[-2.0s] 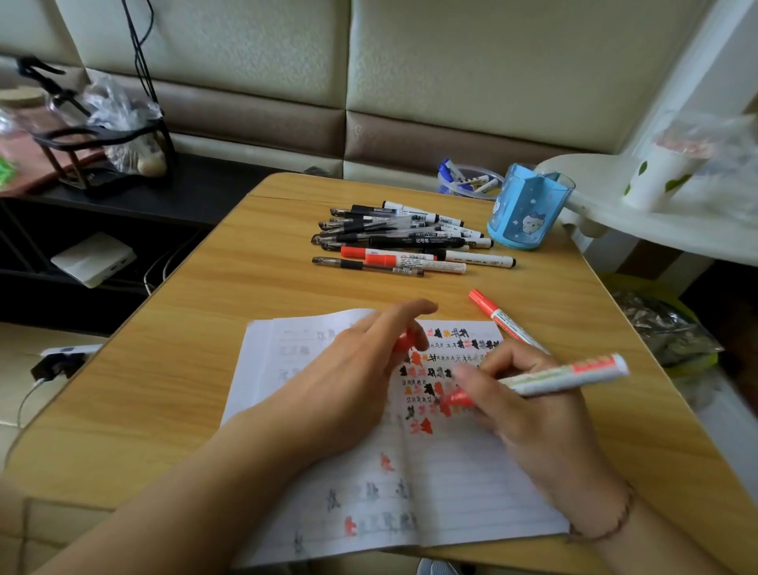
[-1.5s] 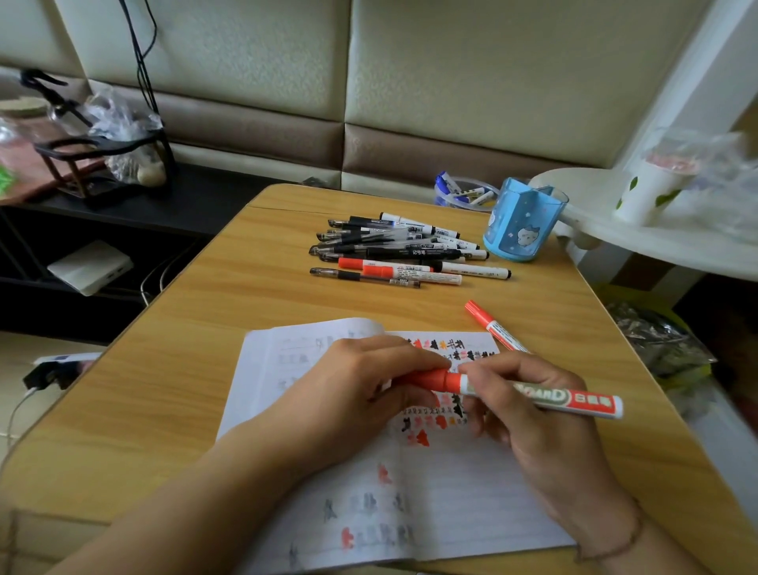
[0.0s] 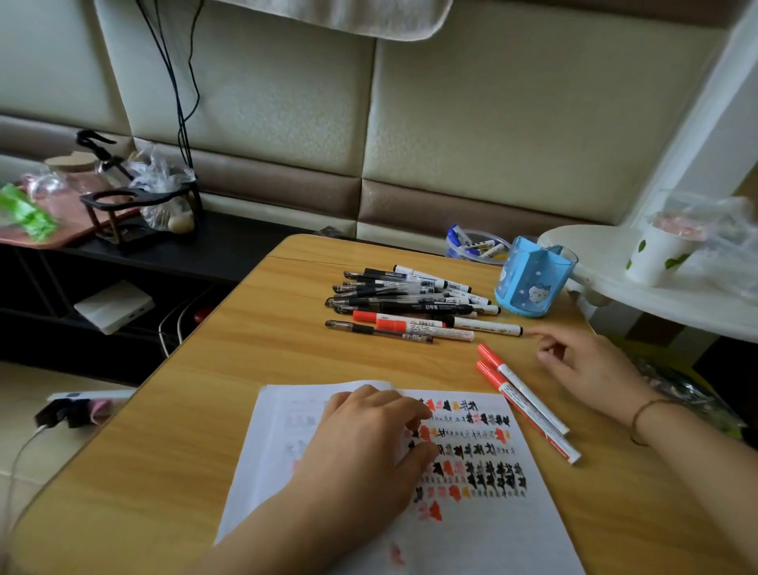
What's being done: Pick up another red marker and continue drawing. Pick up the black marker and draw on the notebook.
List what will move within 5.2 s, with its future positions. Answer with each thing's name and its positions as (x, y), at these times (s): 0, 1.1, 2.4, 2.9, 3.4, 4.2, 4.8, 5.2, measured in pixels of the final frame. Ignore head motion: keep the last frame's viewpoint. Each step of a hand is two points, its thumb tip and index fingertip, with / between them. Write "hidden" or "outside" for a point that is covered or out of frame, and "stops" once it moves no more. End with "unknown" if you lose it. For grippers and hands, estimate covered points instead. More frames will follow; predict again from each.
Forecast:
black marker: (426, 308) (464, 317) (537, 489) (537, 488) (596, 492) (617, 564) (568, 382) (543, 391)
left hand: (447, 432)/(440, 392) (466, 418)/(428, 312) (416, 418)/(432, 370) (438, 432)/(445, 401) (447, 447)/(452, 414) (494, 467)/(516, 473) (463, 438)/(455, 399) (455, 430)/(447, 400)
right hand: (538, 352)/(522, 331) (494, 332)/(490, 312) (451, 472)/(491, 504) (455, 471)/(498, 507) (547, 448)/(515, 452) (578, 475)/(540, 495) (572, 389)/(532, 361) (560, 355)/(535, 321)

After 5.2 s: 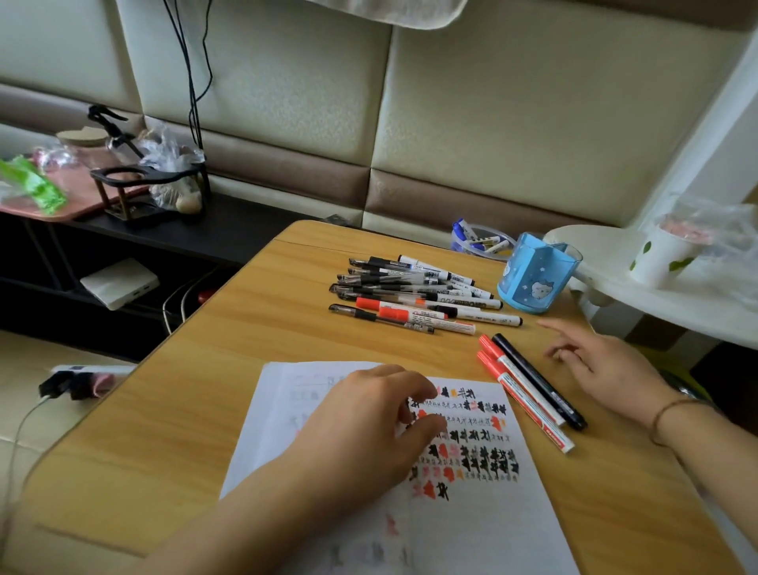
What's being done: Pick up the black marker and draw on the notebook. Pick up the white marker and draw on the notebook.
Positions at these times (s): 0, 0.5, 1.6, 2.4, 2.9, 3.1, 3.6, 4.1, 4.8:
white marker with black cap: (476, 314) (478, 311) (670, 482) (543, 478) (566, 472) (584, 474) (583, 476) (666, 509) (553, 352)
left hand: (453, 412)/(446, 384) (449, 411)/(443, 381) (464, 443)/(488, 414) (431, 424)/(439, 401) (437, 434)/(445, 399) (450, 439)/(453, 416) (482, 454)/(488, 439) (527, 463)/(540, 472) (462, 423)/(444, 406)
right hand: (558, 351)/(536, 316) (513, 314)/(515, 308) (589, 436)/(544, 435) (473, 454)/(515, 491) (486, 443)/(520, 480) (515, 444)/(512, 457) (522, 438)/(508, 464) (592, 461)/(569, 466) (555, 361)/(560, 364)

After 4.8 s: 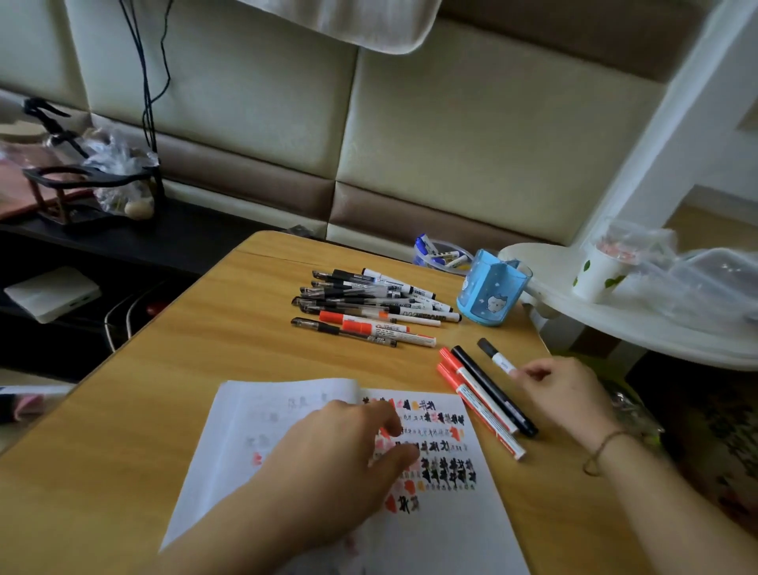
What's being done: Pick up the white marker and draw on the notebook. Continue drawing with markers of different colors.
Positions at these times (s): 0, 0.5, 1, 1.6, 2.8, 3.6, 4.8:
slim red-capped marker: (478, 389) (466, 377) (476, 376) (505, 370) (504, 389) stops
red whiteboard marker: (481, 410) (450, 377) (466, 381) (508, 392) (499, 399) stops
black marker: (494, 390) (477, 374) (485, 373) (523, 380) (537, 422) stops
white marker with black cap: (507, 364) (480, 361) (482, 354) (524, 367) (544, 414) stops
white marker with white cap: hidden hidden hidden hidden (402, 285) (410, 300) (415, 265)
left hand: (423, 436)/(406, 419) (420, 440)/(404, 421) (425, 442)/(405, 422) (429, 449)/(409, 426) (423, 436)/(394, 412) (423, 427)/(394, 402) (486, 449)/(465, 422)
right hand: (509, 372)/(513, 374) (460, 383)/(482, 352) (465, 387)/(479, 348) (495, 395)/(524, 359) (455, 294)/(446, 282) (419, 314)/(433, 315) (443, 438)/(482, 440)

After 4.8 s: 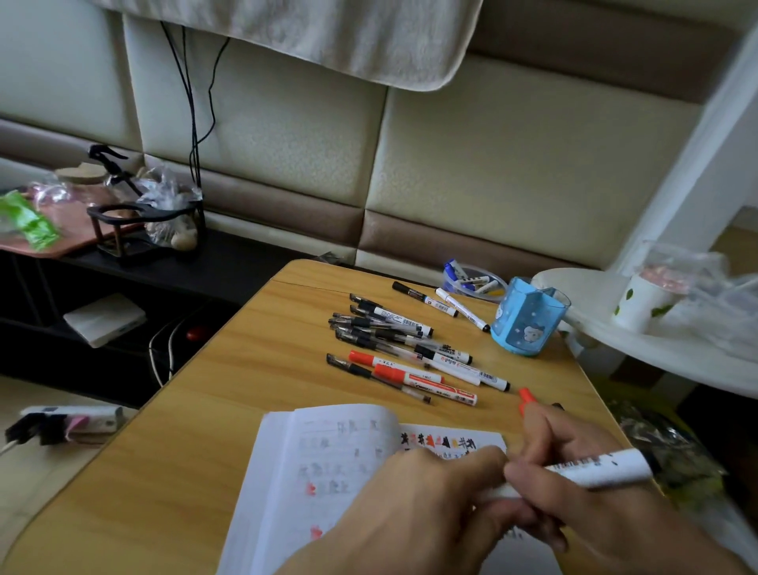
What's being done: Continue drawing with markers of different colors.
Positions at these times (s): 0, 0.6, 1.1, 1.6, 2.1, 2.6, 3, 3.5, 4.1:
white whiteboard marker with black cap: (568, 475) (475, 355) (449, 321) (457, 319) (568, 532) (569, 543) (575, 539) (605, 529) (605, 571)
white marker with white cap: (462, 309) (444, 323) (437, 327) (439, 328) (467, 346) stops
half-black, half-white marker: (424, 299) (418, 312) (416, 317) (420, 321) (427, 326) stops

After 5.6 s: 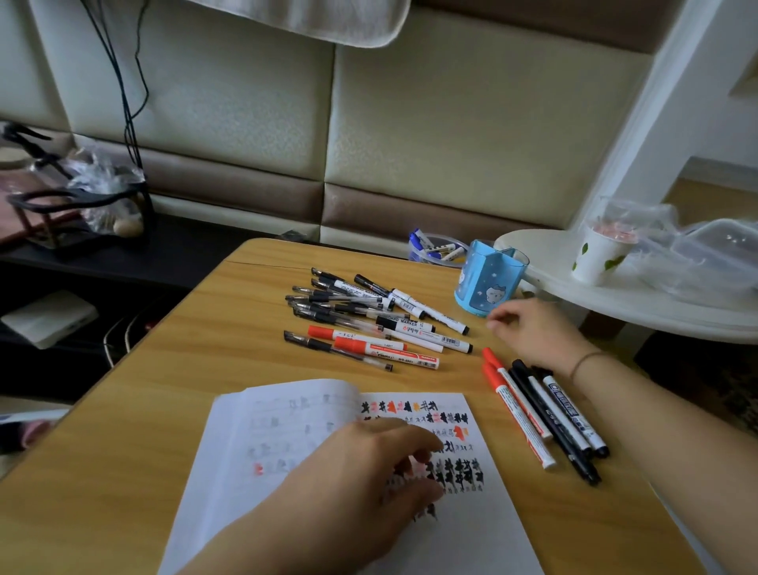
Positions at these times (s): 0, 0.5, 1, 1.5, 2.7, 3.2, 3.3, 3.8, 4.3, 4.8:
slim red-capped marker: (516, 392) (516, 392) (516, 392) (516, 392) (516, 392) (516, 392) (516, 392) (516, 392) (499, 362) (516, 374)
red whiteboard marker: (519, 415) (519, 415) (519, 415) (519, 415) (519, 415) (519, 415) (519, 415) (519, 415) (494, 374) (530, 408)
black marker: (553, 423) (553, 423) (553, 423) (553, 423) (553, 423) (553, 423) (553, 423) (553, 423) (569, 443) (579, 456)
white marker with white cap: (430, 311) (445, 297) (540, 472) (548, 496) (567, 482) (541, 500) (557, 515) (579, 563) (523, 427) (520, 412)
left hand: (455, 477)/(457, 428) (445, 441)/(430, 347) (464, 472)/(472, 486) (393, 426)/(431, 397) (417, 468)/(422, 439) (440, 479)/(453, 458) (449, 488)/(462, 473) (485, 506)/(493, 487) (432, 465)/(438, 407) (430, 469)/(435, 417)
right hand: (487, 322)/(484, 319) (478, 318)/(479, 315) (465, 448)/(477, 474) (460, 479)/(482, 493) (490, 446)/(515, 480) (486, 466)/(476, 494) (486, 470)/(485, 506) outside (511, 404)/(479, 393) (501, 397)/(490, 375)

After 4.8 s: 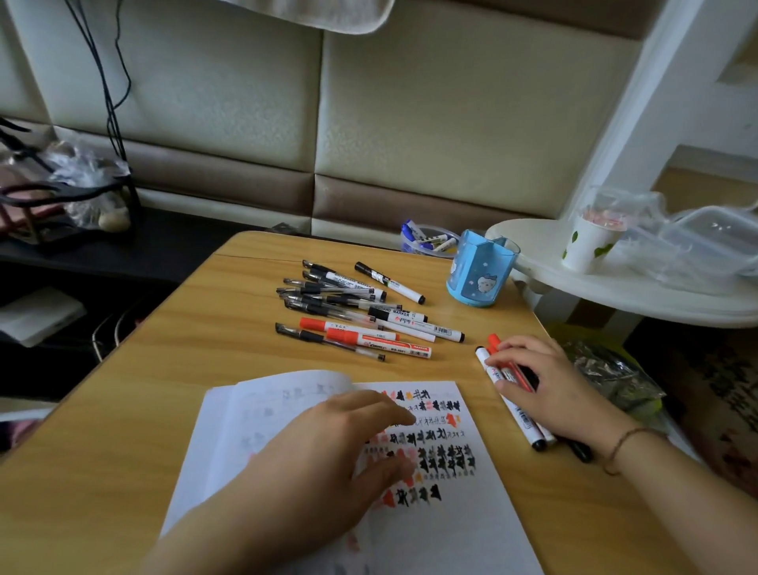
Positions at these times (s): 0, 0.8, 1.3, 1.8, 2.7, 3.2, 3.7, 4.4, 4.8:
slim red-capped marker: (507, 362) (517, 372) (527, 384) stops
black marker: (568, 440) (568, 433) (566, 424) stops
half-black, half-white marker: (390, 282) (397, 274) (543, 454) outside (538, 468) (536, 467) (560, 471) (568, 481) (653, 529)
left hand: (422, 455)/(427, 405) (419, 419)/(407, 348) (444, 437)/(450, 421) (545, 550)/(517, 548) (396, 461)/(395, 419) (395, 455)/(394, 425) (408, 450)/(419, 417) (460, 454)/(465, 439) (483, 416)/(478, 478)
right hand: (493, 384)/(482, 362) (415, 281)/(422, 285) (542, 442)/(519, 433) (519, 546)/(557, 545) (458, 447)/(495, 480) (458, 448)/(496, 477) (473, 444)/(484, 453) (528, 439)/(495, 452) (558, 449)/(528, 482)

